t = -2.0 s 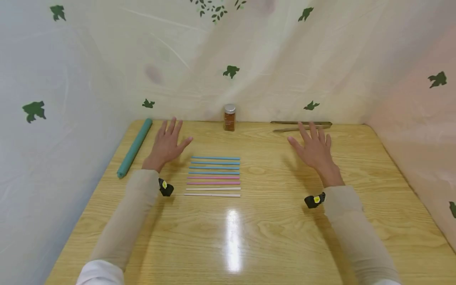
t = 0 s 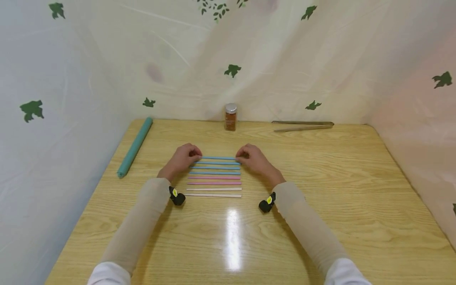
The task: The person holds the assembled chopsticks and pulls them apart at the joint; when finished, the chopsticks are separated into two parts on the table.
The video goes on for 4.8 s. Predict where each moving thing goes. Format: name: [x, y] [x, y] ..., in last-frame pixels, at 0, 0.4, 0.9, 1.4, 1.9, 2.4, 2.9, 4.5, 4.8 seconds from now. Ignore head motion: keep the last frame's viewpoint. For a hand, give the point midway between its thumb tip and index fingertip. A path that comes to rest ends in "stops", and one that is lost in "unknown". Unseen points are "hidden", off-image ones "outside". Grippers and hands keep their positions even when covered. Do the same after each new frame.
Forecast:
blue chopstick tip half: [206, 158] [206, 156] [216, 150] [217, 152] [217, 153] [218, 152] [218, 152] [166, 140] [190, 143]
blue chopstick handle half: [229, 158] [229, 157] [236, 149] [238, 152] [238, 153] [238, 152] [238, 152] [293, 143] [293, 144]
left hand: [202, 157] [202, 154] [214, 151] [221, 153] [223, 154] [225, 153] [223, 152] [173, 142] [196, 143]
right hand: [237, 158] [237, 158] [239, 149] [231, 151] [230, 154] [232, 153] [233, 152] [291, 144] [292, 144]

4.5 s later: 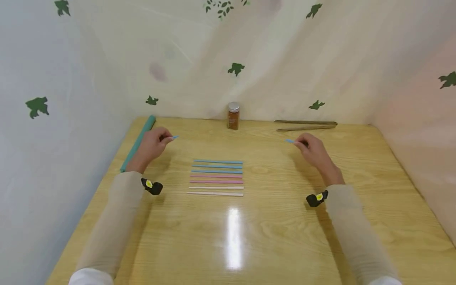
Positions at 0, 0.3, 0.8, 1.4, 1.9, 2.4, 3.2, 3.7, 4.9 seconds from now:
blue chopstick tip half: [169, 139] [193, 141] [235, 135] [267, 141] [267, 144] stops
left hand: [176, 140] [199, 142] [241, 135] [269, 141] [269, 144] [269, 144] [270, 139] [251, 135] [203, 155]
right hand: [294, 143] [295, 143] [301, 143] [292, 143] [292, 144] [292, 144] [294, 142] [294, 133] [239, 154]

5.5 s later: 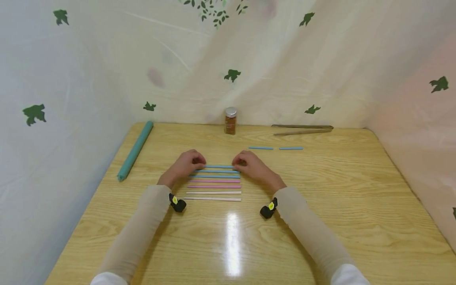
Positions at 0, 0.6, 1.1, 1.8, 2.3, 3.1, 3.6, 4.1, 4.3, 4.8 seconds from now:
blue chopstick tip half: [206, 166] [210, 160] [216, 158] [214, 159] [214, 159] [186, 152] [223, 152] [256, 152] [259, 155] [261, 154]
blue chopstick handle half: [228, 167] [231, 160] [237, 157] [235, 160] [235, 160] [280, 151] [299, 152] [297, 155] stops
left hand: [206, 164] [209, 160] [219, 160] [222, 161] [221, 160] [193, 152] [230, 152] [260, 152] [262, 154] [264, 153]
right hand: [233, 166] [235, 160] [232, 157] [227, 161] [228, 160] [276, 152] [295, 151] [292, 154] stops

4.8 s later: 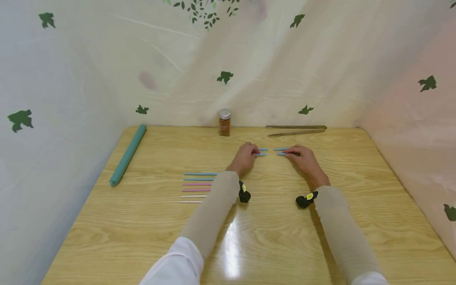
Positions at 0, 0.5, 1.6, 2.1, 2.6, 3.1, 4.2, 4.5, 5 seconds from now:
left hand: [259, 154] [260, 155] [259, 154] [260, 153] [249, 150] [230, 152] [199, 171] stops
right hand: [285, 153] [284, 154] [284, 154] [284, 153] [281, 148] [259, 151] [228, 170] stops

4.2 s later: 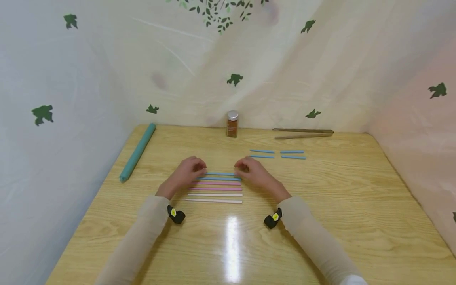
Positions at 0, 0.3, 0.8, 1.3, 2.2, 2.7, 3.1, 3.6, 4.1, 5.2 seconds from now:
blue chopstick tip half: [207, 173] [208, 174] [210, 170] [216, 168] [216, 167] [207, 165] [199, 162] [217, 163] [235, 161] [258, 164]
blue chopstick handle half: [229, 174] [229, 175] [231, 171] [236, 167] [236, 168] [244, 166] [259, 163] [268, 161] [290, 162] [297, 163]
left hand: [207, 170] [207, 172] [208, 171] [217, 168] [222, 169] [212, 166] [205, 163] [225, 164] [240, 163] [261, 163]
right hand: [235, 170] [235, 174] [236, 171] [235, 166] [229, 170] [239, 167] [253, 163] [263, 161] [285, 161] [293, 163]

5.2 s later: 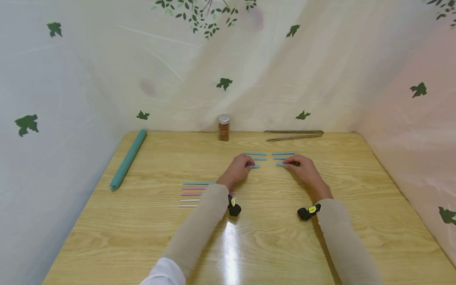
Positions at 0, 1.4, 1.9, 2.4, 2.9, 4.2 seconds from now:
left hand: [253, 166] [258, 164] [259, 164] [259, 163] [256, 158] [200, 178]
right hand: [285, 164] [284, 164] [284, 164] [285, 163] [283, 158] [236, 173]

